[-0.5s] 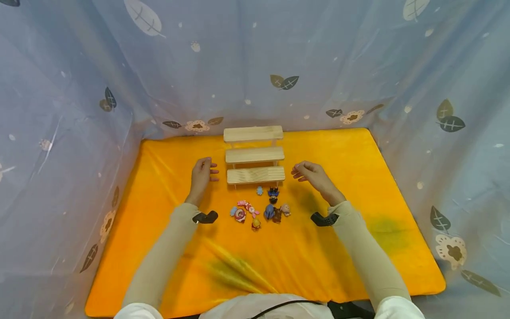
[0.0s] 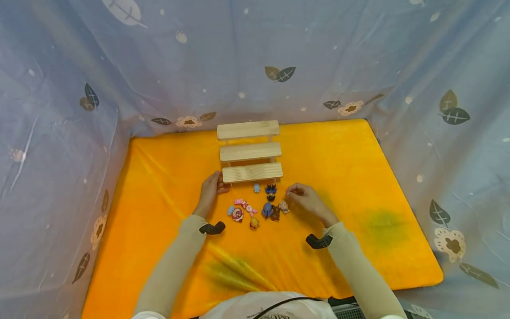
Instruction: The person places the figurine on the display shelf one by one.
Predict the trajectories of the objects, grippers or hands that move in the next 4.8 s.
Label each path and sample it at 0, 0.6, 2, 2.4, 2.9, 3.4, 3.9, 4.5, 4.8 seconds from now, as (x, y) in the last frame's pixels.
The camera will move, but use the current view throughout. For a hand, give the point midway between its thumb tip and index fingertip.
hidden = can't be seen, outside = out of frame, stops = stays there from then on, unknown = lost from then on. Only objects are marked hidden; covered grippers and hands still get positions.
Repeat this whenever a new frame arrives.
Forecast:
small beige figurine: (284, 207) (282, 206) (285, 192) (284, 187) (285, 178) (286, 171) (284, 165) (281, 160) (279, 159)
right hand: (289, 194) (284, 201) (286, 191) (285, 186) (285, 176) (285, 169) (282, 165) (280, 158) (278, 157)

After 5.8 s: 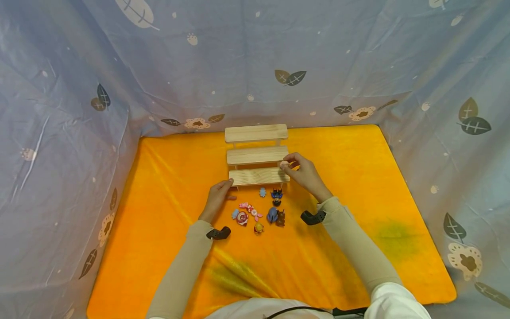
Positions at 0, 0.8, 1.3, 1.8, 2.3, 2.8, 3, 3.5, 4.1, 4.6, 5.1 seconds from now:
right hand: (284, 163) (283, 168) (283, 169) (286, 166) (288, 166) (281, 177) (280, 182) (279, 199) stops

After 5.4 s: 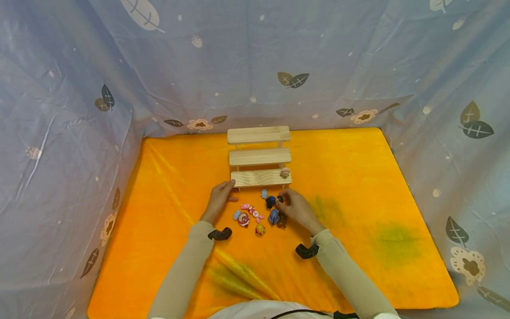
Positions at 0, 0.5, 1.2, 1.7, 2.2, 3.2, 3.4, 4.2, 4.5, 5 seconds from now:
black and navy figurine: (274, 201) (274, 199) (277, 187) (276, 175) (275, 167) (271, 163) (271, 164) (270, 169) stops
right hand: (279, 201) (278, 195) (278, 182) (278, 170) (276, 161) (271, 159) (271, 159) (271, 165) stops

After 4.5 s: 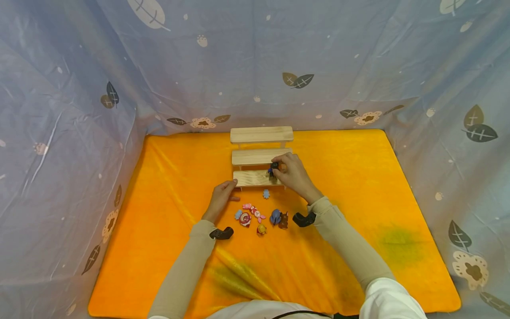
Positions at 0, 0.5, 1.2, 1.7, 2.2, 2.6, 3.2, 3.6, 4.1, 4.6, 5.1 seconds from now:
right hand: (273, 167) (273, 169) (273, 169) (273, 169) (274, 168) (273, 167) (275, 180) (274, 191) (272, 204) (272, 216) (271, 222)

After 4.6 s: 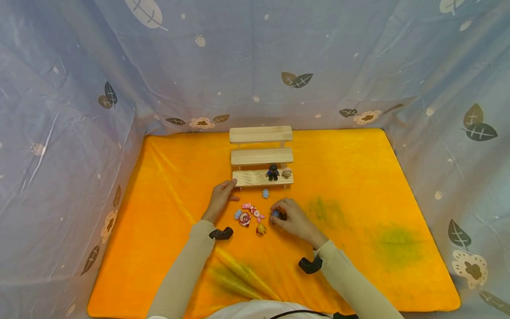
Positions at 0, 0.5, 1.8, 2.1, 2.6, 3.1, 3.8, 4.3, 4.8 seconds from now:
blue-haired figurine: (275, 215) (275, 219) (278, 212) (278, 211) (277, 211) (279, 210) (276, 197) (271, 189) (271, 177)
right hand: (272, 216) (271, 222) (276, 214) (275, 212) (273, 213) (276, 210) (275, 197) (273, 187) (272, 175)

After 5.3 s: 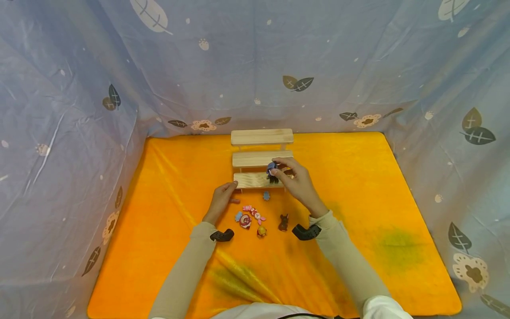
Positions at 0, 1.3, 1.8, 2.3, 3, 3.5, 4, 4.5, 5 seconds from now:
blue-haired figurine: (273, 168) (258, 165) (255, 170) (255, 173) (254, 176) stops
right hand: (274, 166) (257, 164) (254, 169) (254, 173) (252, 175) (253, 176) (254, 177) (262, 168) (267, 165)

